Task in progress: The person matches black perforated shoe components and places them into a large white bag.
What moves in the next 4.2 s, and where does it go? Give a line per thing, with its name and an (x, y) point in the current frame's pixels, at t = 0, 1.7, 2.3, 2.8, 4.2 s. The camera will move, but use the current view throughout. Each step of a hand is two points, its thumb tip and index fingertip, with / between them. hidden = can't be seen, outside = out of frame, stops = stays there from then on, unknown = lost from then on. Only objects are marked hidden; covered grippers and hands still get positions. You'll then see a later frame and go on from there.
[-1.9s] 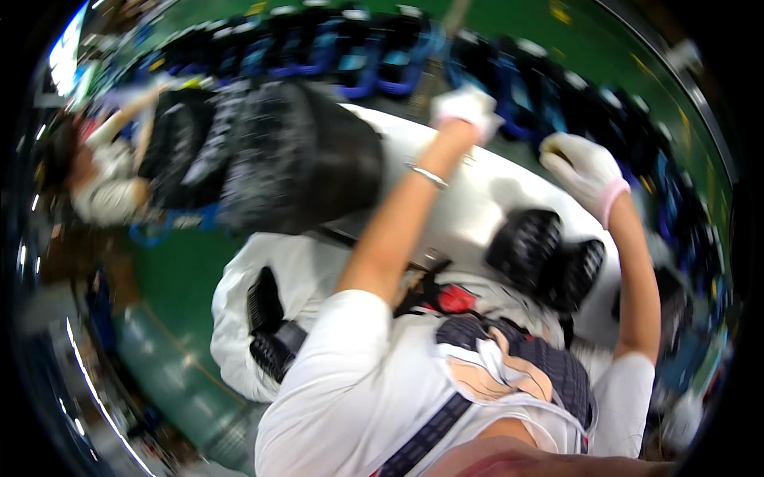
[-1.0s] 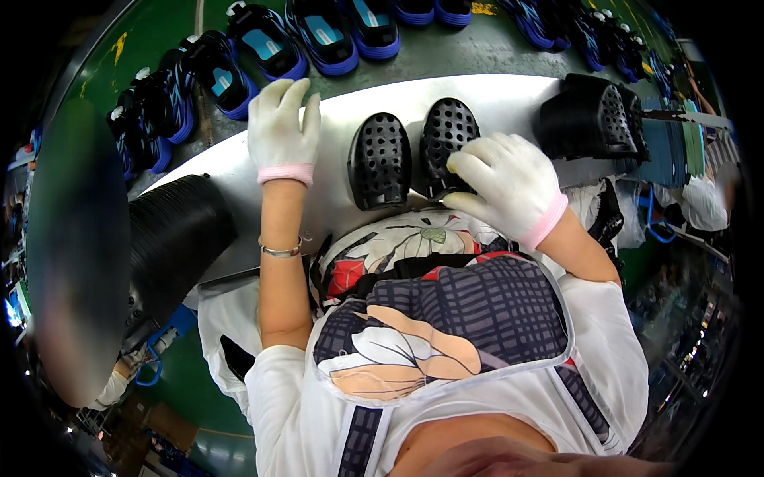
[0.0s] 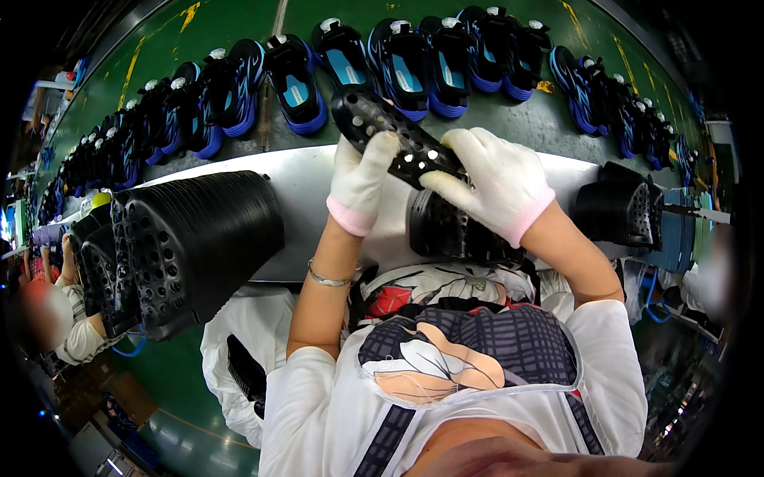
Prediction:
black perforated shoe insert: (434, 224) (434, 224) (434, 224) (434, 224) (475, 243)
black and blue sneaker: (344, 62) (332, 76) (321, 83) (298, 86) (298, 86)
black and blue sneaker: (400, 69) (400, 69) (400, 69) (376, 92) (398, 94)
black and blue sneaker: (445, 67) hidden hidden (419, 86) (418, 81)
left hand: (388, 133)/(389, 111) (367, 117)/(352, 117) (352, 112)/(335, 96) (400, 131)/(391, 116) (419, 157)/(430, 153)
right hand: (430, 179)/(455, 150) (347, 87)/(345, 82) (383, 83)/(393, 81) (435, 125)/(438, 111) (491, 289)/(501, 265)

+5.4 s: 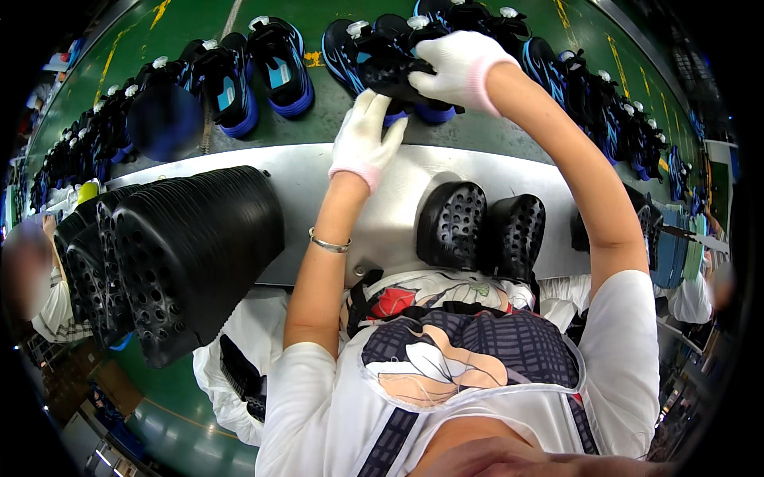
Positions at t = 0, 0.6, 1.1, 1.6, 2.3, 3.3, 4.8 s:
black perforated shoe insert: (521, 236) (521, 236) (521, 236) (521, 236) (521, 236) (497, 246) (454, 113)
black and blue sneaker: (358, 66) (349, 60) (331, 60) (323, 63) (262, 75) stops
black and blue sneaker: (408, 60) (408, 60) (408, 60) (401, 62) (387, 53) (387, 53) (355, 67)
left hand: (404, 122)/(393, 97) (405, 127)/(399, 121) (387, 122)/(381, 117) (368, 111)/(355, 104) (412, 140)/(408, 124) (491, 190)/(516, 201) (408, 122)/(400, 115)
right hand: (420, 78)/(436, 73) (380, 74)/(387, 74) (370, 67)/(370, 67) (389, 105)/(393, 99) (545, 263)/(547, 252) (517, 288)/(529, 252) (475, 138)/(489, 129)

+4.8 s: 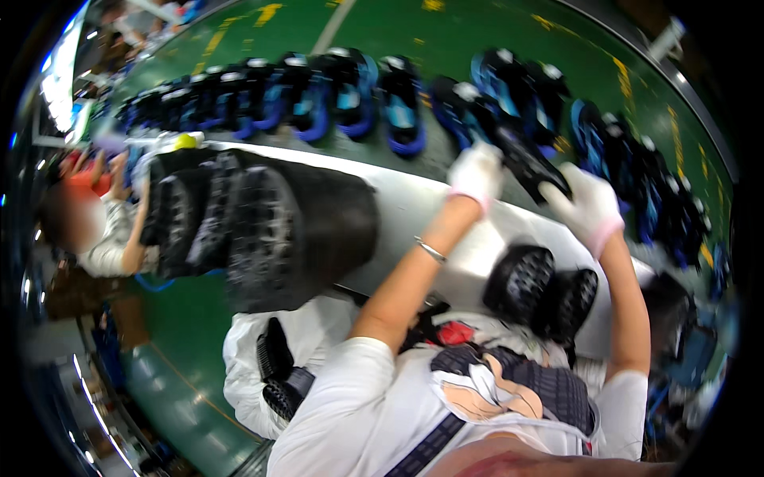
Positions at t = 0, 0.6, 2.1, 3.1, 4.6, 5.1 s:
black perforated shoe insert: (531, 165) (485, 125) hidden hidden hidden hidden
black perforated shoe insert: (524, 281) (524, 281) (524, 281) (524, 281) (534, 280) (549, 285)
black and blue sneaker: (460, 113) (457, 113) (428, 99) stops
black and blue sneaker: (504, 89) (504, 89) (488, 86) (519, 136) (503, 142) (503, 142)
black and blue sneaker: hidden hidden (539, 111) (571, 172) stops
left hand: (496, 169)/(491, 162) (499, 165)/(496, 153) (512, 137)/(499, 127) (535, 197)/(521, 187) (503, 221)/(502, 196) (525, 209)/(546, 227)
right hand: (545, 188)/(558, 184) (509, 130)/(528, 126) (539, 147)/(543, 134) (615, 297)/(617, 286) (522, 321)/(539, 305) (545, 333)/(567, 317)

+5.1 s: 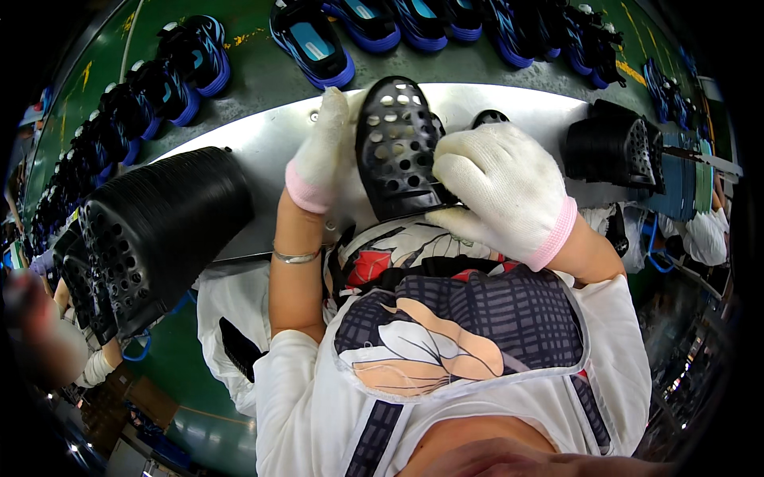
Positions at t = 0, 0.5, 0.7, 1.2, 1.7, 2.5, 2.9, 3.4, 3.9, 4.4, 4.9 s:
black perforated shoe insert: (399, 148) (351, 101) (334, 80) (310, 30) hidden hidden hidden hidden hidden hidden hidden
black perforated shoe insert: (491, 120) (491, 120) (491, 120) (491, 120) (491, 120) (491, 120) (491, 120) (521, 174) (520, 178) (414, 112) (376, 59)
black and blue sneaker: (313, 45) (313, 45) (313, 45) (291, 31) (295, 31) (284, 23) (263, 31) (246, 40) stops
left hand: (332, 84)/(389, 89) (314, 68)/(333, 57) (300, 42)/(321, 48) (342, 76)/(335, 64) (354, 66)/(343, 75) (348, 58)/(333, 59) (285, 56)/(267, 39) (337, 74)/(328, 55) (407, 100)/(404, 85) (394, 95)/(404, 68) (360, 40)/(364, 40)
right hand: (439, 208)/(450, 177) (375, 131)/(393, 91) (359, 102)/(376, 80) (322, 27)/(345, 16) (317, 36)/(317, 35) (301, 40)/(308, 36) (547, 94)/(545, 88) (519, 224)/(527, 195) (523, 233)/(537, 204) (458, 166)/(471, 126) (413, 88)/(430, 73)

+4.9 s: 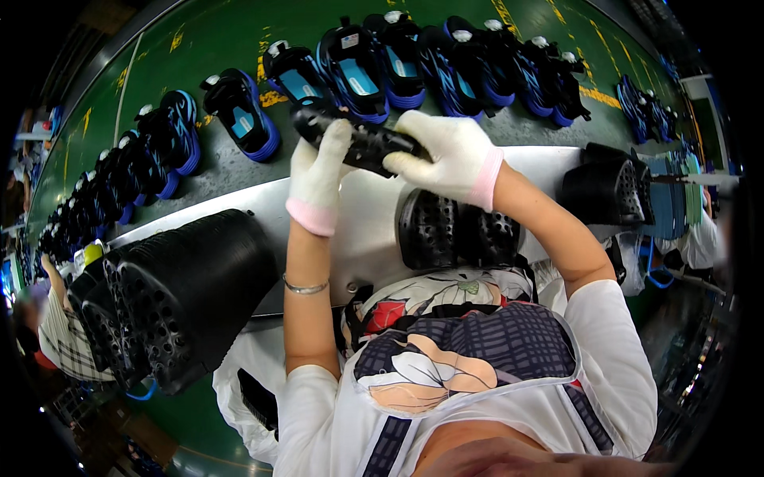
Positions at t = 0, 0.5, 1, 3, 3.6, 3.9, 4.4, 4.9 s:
black perforated shoe insert: (358, 141) (338, 92) hidden hidden hidden hidden hidden hidden
black perforated shoe insert: (429, 229) (429, 229) (429, 229) (398, 205) (358, 169) (382, 111) (350, 79) hidden
black and blue sneaker: (298, 79) (288, 82) (285, 85) hidden hidden (249, 99) stops
black and blue sneaker: (353, 72) (353, 72) (353, 72) (353, 72) (353, 72) (353, 72) (311, 65) (294, 74)
left hand: (343, 124)/(347, 120) (335, 118)/(327, 108) (341, 121)/(331, 122) (337, 162)/(408, 157) (307, 158)/(329, 127) (326, 120)/(312, 103) (359, 103)/(348, 95) (352, 118)/(338, 117)
right hand: (392, 163)/(406, 145) (347, 91)/(371, 80) (300, 96)/(307, 90) (414, 262)/(426, 239) (388, 203)/(409, 181) (407, 137)/(428, 127) (368, 76)/(390, 65) (320, 94)/(314, 86)

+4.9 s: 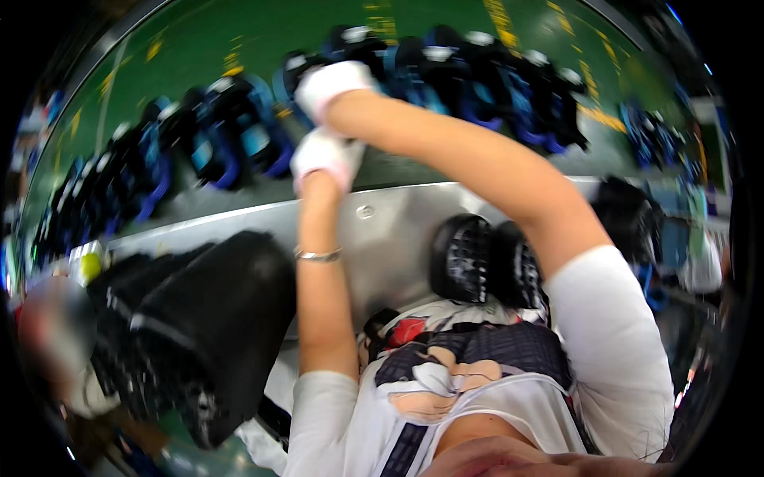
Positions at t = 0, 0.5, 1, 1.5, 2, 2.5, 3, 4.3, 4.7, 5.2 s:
black perforated shoe insert: (521, 267) (521, 267) (521, 267) (521, 267) (537, 252) (556, 241) (456, 200) hidden hidden hidden
black and blue sneaker: (301, 91) (285, 88) (286, 87) (295, 91) (281, 104) stops
black and blue sneaker: (369, 72) (369, 72) (369, 72) (369, 72) (353, 80) (346, 91) (346, 91) (324, 97) (319, 95) (311, 93)
left hand: (363, 139)/(347, 138) (330, 143)/(313, 142) (343, 129)/(325, 129) (343, 117)/(324, 100) (375, 109)/(361, 102) (465, 157)/(453, 129) (448, 191)/(446, 152) (384, 140)/(368, 139) (384, 144)/(370, 140) (373, 137)/(354, 129)
right hand: (331, 116)/(323, 106) (277, 118)/(272, 112) (309, 111)/(306, 102) (523, 272)/(528, 244) (525, 290)/(535, 264) (537, 283)/(553, 254) (479, 242)/(492, 203) (343, 116)/(354, 108) (336, 108)/(334, 103) (335, 109)/(336, 100)

